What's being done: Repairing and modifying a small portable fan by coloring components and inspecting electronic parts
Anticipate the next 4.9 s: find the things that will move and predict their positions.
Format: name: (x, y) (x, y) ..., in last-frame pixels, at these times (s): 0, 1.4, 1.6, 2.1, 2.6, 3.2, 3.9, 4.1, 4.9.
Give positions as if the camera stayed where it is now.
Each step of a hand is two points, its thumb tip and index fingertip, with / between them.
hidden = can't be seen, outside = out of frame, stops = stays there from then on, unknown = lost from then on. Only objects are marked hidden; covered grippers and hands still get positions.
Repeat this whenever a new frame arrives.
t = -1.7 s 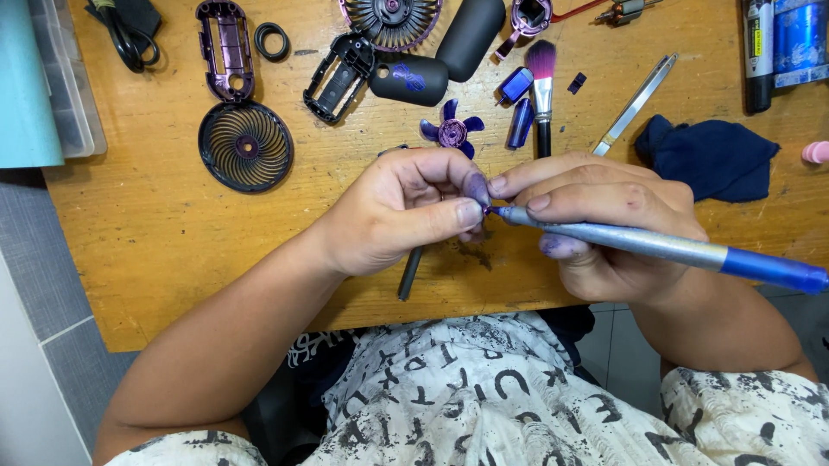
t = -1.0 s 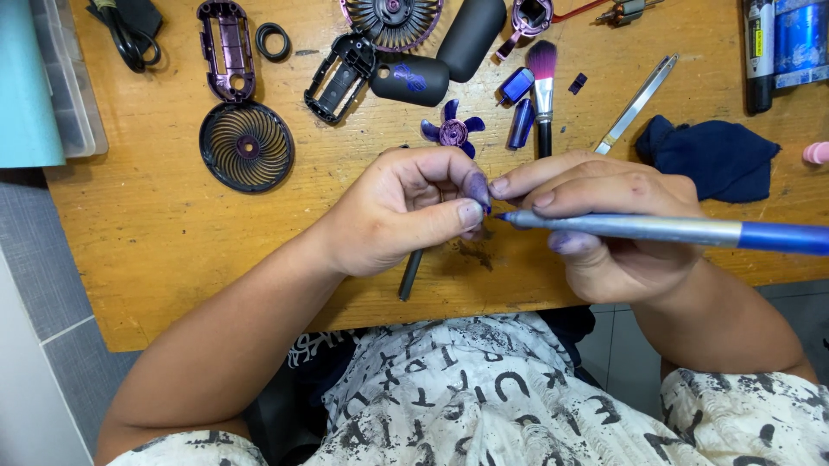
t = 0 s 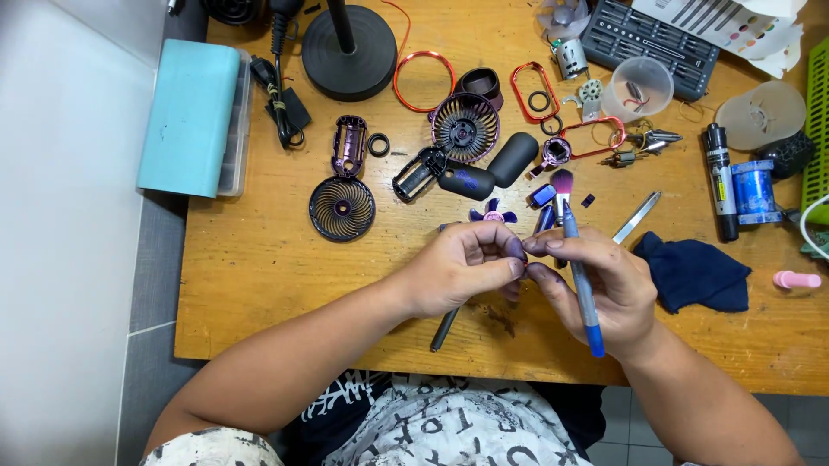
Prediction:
silver and blue marker pen: (582, 278) (582, 278) (581, 279) (593, 279) (630, 285) stops
tiny round button cap: (526, 261) (531, 255) (531, 256) (515, 244) (512, 250) (521, 257) stops
left hand: (517, 266)/(523, 259) (520, 260)/(528, 258) (520, 262)/(527, 260) (505, 247)/(519, 244) (502, 251)/(516, 248) (506, 259)/(520, 252) stops
right hand: (534, 266)/(547, 244) (541, 258)/(549, 243) (541, 260)/(551, 245) (550, 264)/(563, 240) (584, 267)/(572, 240) (568, 271)/(567, 253) (559, 276)/(558, 257) stops

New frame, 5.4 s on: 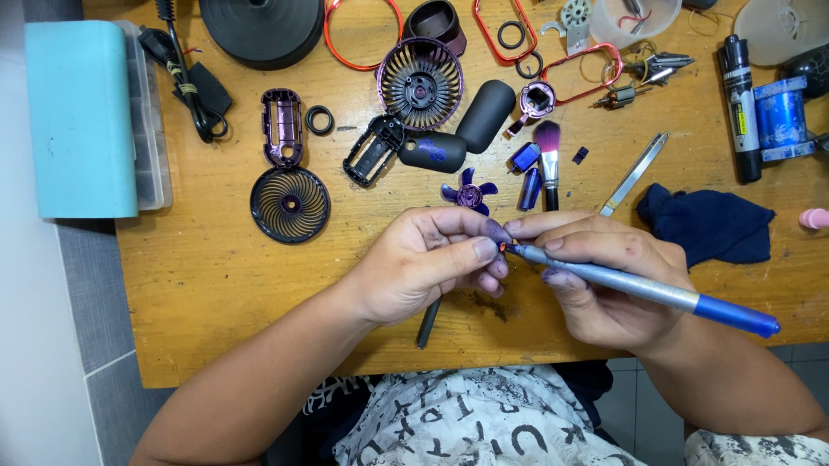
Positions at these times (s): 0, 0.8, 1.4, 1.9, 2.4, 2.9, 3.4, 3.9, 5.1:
silver and blue marker pen: (640, 287) (635, 287) (631, 291) (629, 292) (624, 294) (614, 299) (637, 263) (639, 265) (557, 232)
tiny round button cap: (504, 246) (502, 247) (504, 247) (503, 247) (502, 246) (501, 245) (506, 247) (507, 249) (428, 180)
left hand: (486, 251)/(501, 241) (487, 251)/(502, 241) (489, 252)/(502, 242) (487, 251)/(502, 242) (489, 251)/(500, 244) (492, 250)/(500, 241) (495, 256)/(504, 242) (494, 257)/(505, 241) (415, 186)/(435, 178)
right hand: (552, 273)/(555, 252) (549, 269)/(547, 252) (546, 279)/(545, 254) (541, 275)/(541, 255) (538, 274)/(537, 255) (530, 277)/(532, 258) (543, 256)/(542, 242) (543, 260)/(541, 243) (524, 205)/(510, 199)

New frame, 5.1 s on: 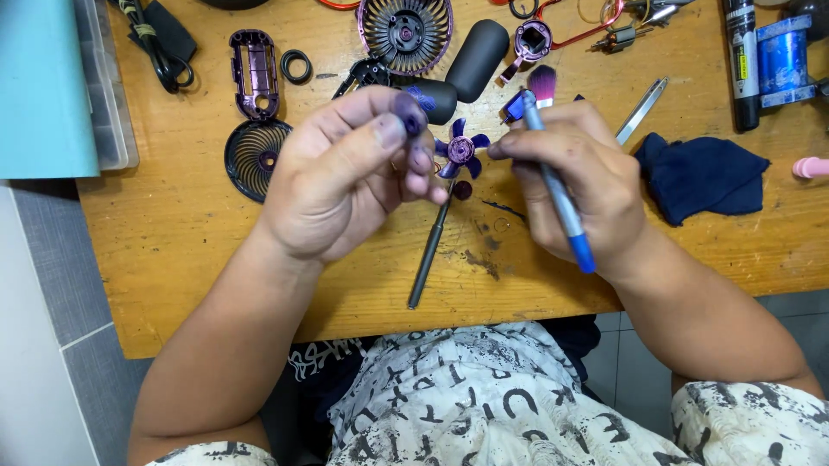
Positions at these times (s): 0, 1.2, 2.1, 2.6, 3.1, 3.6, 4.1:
silver and blue marker pen: (556, 184) (528, 171) (538, 173) (545, 174) (549, 172) (545, 172) (555, 197)
small black switch module with red wire: hidden (481, 151) (488, 156) (491, 156) (493, 154) (492, 151) (490, 179)
left hand: (397, 132)/(421, 122) (459, 163)/(455, 152) (462, 163)/(463, 142) (468, 172)/(470, 156) (473, 175)/(475, 154) (466, 171)/(472, 153) (477, 191)/(472, 174)
right hand: (519, 155)/(504, 149) (481, 176)/(516, 141) (486, 183)/(526, 148) (490, 189)/(535, 150) (492, 188)/(542, 147) (491, 182)/(538, 145) (497, 215)/(545, 166)

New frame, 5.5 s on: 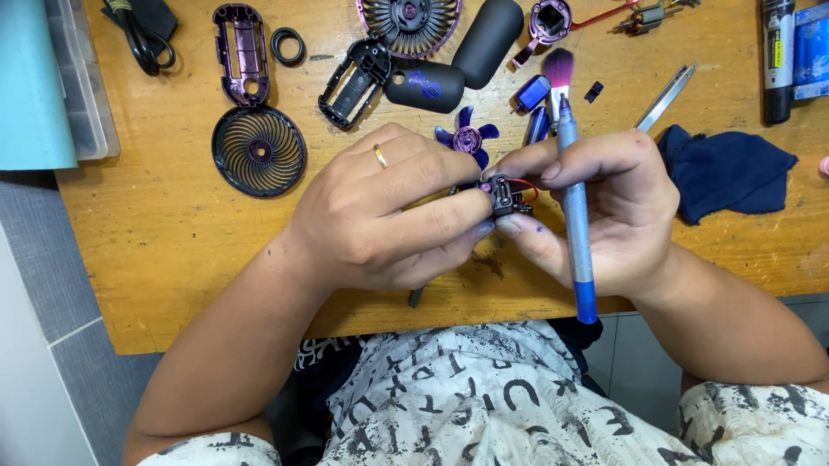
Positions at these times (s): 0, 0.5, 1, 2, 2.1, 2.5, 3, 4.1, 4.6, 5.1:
silver and blue marker pen: (575, 210) (582, 214) (706, 244) (679, 245) stops
left hand: (482, 216)/(478, 202) (493, 229)/(484, 154) (476, 185)/(489, 146) (484, 184)/(492, 150) (483, 185)/(494, 149) (482, 184)/(492, 151) (481, 180)/(492, 150) (478, 183)/(489, 153) (477, 182)/(494, 155) (480, 184)/(497, 156)
right hand: (513, 232)/(562, 175) (524, 234)/(570, 195) (628, 225)/(626, 181) (566, 220)/(575, 194) (565, 221)/(569, 197) (570, 217)/(576, 198) (569, 225)/(636, 187) (574, 217)/(580, 191) (574, 209)/(582, 190) (574, 219)/(578, 198)

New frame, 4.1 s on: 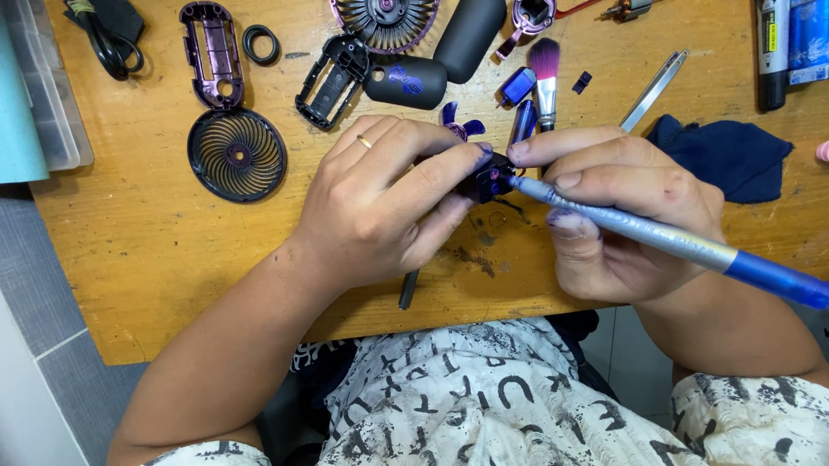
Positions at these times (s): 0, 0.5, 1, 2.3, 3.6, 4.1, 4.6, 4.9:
silver and blue marker pen: (671, 239) (670, 237) (670, 243) (681, 185) (599, 118) (531, 256) (514, 216) (505, 200)
small black switch module with red wire: (491, 179) (494, 178) (492, 178) (450, 171) (403, 184) hidden hidden hidden
blue marker cap: (523, 122) (523, 122) (523, 122) (523, 122) (523, 122) (523, 122) (523, 122) (532, 107)
left hand: (464, 180)/(474, 150) (463, 179)/(480, 151) (466, 181)/(482, 152) (440, 197)/(430, 164) (432, 182)/(409, 141) (454, 187)/(446, 164) (459, 181)/(454, 163) (453, 176)/(455, 157)
right hand: (563, 213)/(569, 186) (563, 205)/(571, 185) (563, 216)/(566, 194) (627, 150)/(614, 125) (598, 114)/(582, 90) (526, 244)/(509, 216) (527, 221)/(503, 185) (536, 206)/(529, 157)

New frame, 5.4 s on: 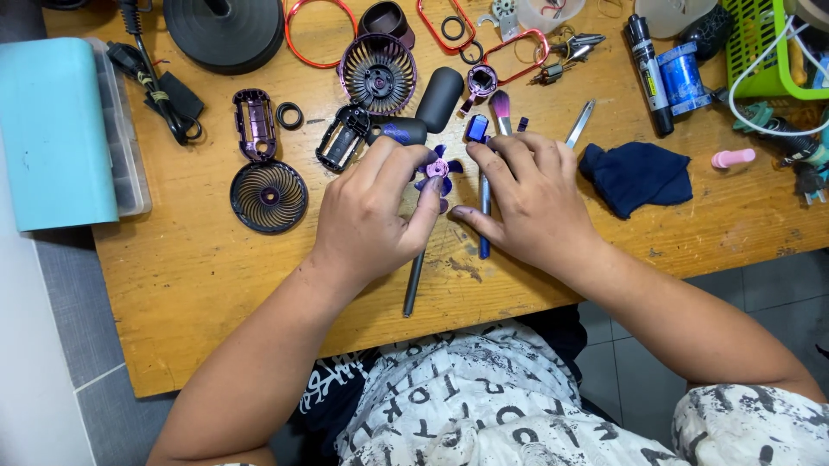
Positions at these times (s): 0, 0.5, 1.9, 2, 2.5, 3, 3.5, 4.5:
dark blue cloth: (637, 176) (637, 176) (637, 176) (637, 176) (650, 177) (559, 270) (489, 169) (447, 244)
left hand: (433, 179)/(431, 159) (436, 183)/(434, 161) (456, 205)/(464, 193) (448, 200)/(457, 194) (458, 202)/(465, 191) (440, 262)/(442, 250) (422, 259)/(427, 249) (409, 215)/(432, 201)
right hand: (460, 212)/(470, 145) (465, 199)/(475, 143) (476, 192)/(499, 186) (489, 195)/(495, 176) (652, 192)/(649, 181) (616, 193)/(601, 201) (569, 156)/(561, 139) (481, 193)/(469, 192)

